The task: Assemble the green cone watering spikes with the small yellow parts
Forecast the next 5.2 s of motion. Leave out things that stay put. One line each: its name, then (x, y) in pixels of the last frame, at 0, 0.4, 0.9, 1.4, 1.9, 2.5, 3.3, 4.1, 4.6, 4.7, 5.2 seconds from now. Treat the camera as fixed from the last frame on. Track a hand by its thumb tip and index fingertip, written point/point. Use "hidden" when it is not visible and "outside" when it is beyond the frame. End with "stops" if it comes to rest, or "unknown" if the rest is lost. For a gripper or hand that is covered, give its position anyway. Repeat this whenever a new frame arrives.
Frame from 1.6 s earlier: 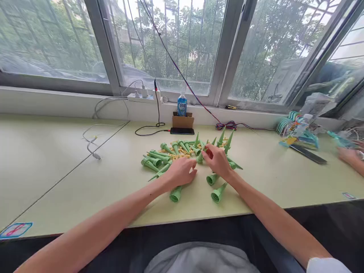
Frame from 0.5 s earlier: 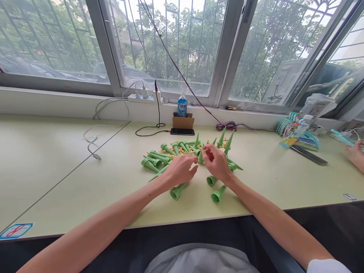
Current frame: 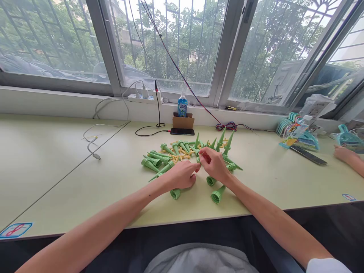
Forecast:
green cone watering spike: (177, 190) (183, 184) (190, 172) (194, 175) (195, 176) (194, 174) (191, 162) (186, 157) (182, 153) stops
small yellow valve part: (200, 154) (199, 154) (198, 154) hidden hidden hidden hidden hidden (187, 164) stops
left hand: (193, 174)/(197, 174) (193, 164)/(198, 167) (192, 153)/(196, 154) (196, 159)/(199, 157) (197, 162)/(201, 155) (196, 162)/(200, 154) (193, 158)/(196, 155) (186, 150)/(188, 148) (177, 142)/(179, 140) stops
right hand: (201, 156)/(200, 157) (202, 155)/(200, 155) (201, 157)/(199, 157) (199, 159)/(197, 160) (199, 161)/(198, 162) (198, 162)/(198, 167) (196, 167)/(191, 169) (191, 169)/(183, 157) (188, 169)/(184, 160) (187, 171)/(183, 163) (183, 173)/(181, 167)

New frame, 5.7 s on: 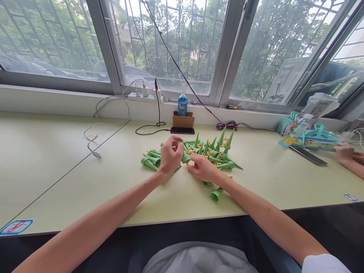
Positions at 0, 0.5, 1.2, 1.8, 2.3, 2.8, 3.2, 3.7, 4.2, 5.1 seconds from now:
green cone watering spike: (184, 155) (188, 159) (190, 163) (191, 162) (192, 163) (191, 165) (192, 166) (192, 169) (193, 171) (193, 166)
small yellow valve part: (187, 165) (189, 161) (192, 156) stops
left hand: (182, 145)/(183, 143) (187, 149)/(188, 148) (190, 151)/(190, 152) (191, 151)/(192, 152) (192, 152)/(193, 152) (193, 153)/(194, 154) (193, 154)/(195, 155) (193, 156)/(195, 158) (193, 157)/(196, 160) (194, 154)/(194, 157)
right hand: (189, 167)/(192, 168) (190, 167)/(191, 167) (193, 158)/(191, 158) (196, 154)/(195, 154) (196, 155)/(194, 157) (195, 156)/(193, 158) (195, 157)/(193, 159) (195, 159)/(193, 161) (195, 160)/(194, 162) (196, 157)/(194, 159)

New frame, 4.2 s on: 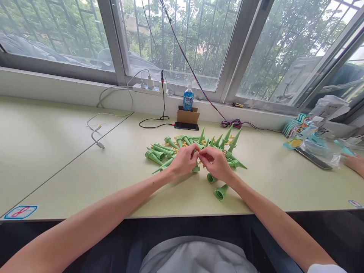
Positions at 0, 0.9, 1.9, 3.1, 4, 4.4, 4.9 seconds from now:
green cone watering spike: (196, 167) (197, 162) (196, 163) (197, 158) (196, 156) (197, 158) (198, 160)
left hand: (198, 153)/(200, 156) (198, 150)/(199, 153) (196, 149)/(199, 151) (196, 145)/(198, 146) (195, 144)/(196, 146) (196, 145)/(197, 146) (197, 148)/(199, 150)
right hand: (200, 156)/(198, 158) (201, 153)/(199, 155) (201, 153)/(198, 157) (202, 149)/(200, 155) (201, 150)/(202, 157) (201, 151)/(205, 159) (201, 150)/(208, 161)

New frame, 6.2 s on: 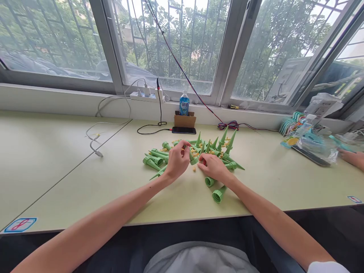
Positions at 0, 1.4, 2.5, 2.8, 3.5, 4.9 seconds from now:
small yellow valve part: hidden hidden (201, 149) (200, 151) (197, 155) (194, 159)
left hand: (190, 148)/(191, 149) (189, 146)/(190, 147) (189, 147)/(190, 148) (190, 147)/(191, 146) (191, 148)/(191, 145) (189, 153)/(198, 156)
right hand: (200, 164)/(201, 164) (199, 163)/(199, 167) (203, 151)/(202, 153) (201, 153)/(199, 154) (198, 155)/(199, 158) (196, 159)/(196, 163)

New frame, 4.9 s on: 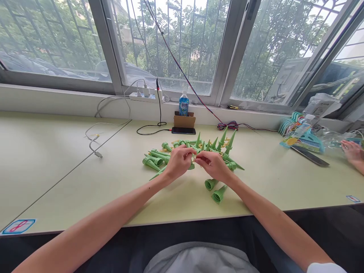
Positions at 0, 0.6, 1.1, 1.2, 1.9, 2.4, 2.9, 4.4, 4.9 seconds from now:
green cone watering spike: (191, 165) (192, 167) (192, 168) (192, 169) (192, 171) (192, 173) (192, 173) (191, 169) (190, 170)
left hand: (189, 153)/(197, 156) (190, 155)/(198, 159) (191, 157)/(199, 161) (191, 157)/(199, 162) (192, 158)/(195, 167) (193, 160)/(194, 168) (194, 160)/(194, 168) (192, 156)/(197, 162) (191, 156)/(196, 162)
right hand: (195, 160)/(196, 163) (195, 161)/(197, 167) (194, 165)/(199, 169) (194, 165)/(198, 169) (195, 167)/(199, 170) (195, 168)/(200, 172) (195, 167)/(202, 172) (195, 166)/(195, 168) (195, 166)/(192, 164)

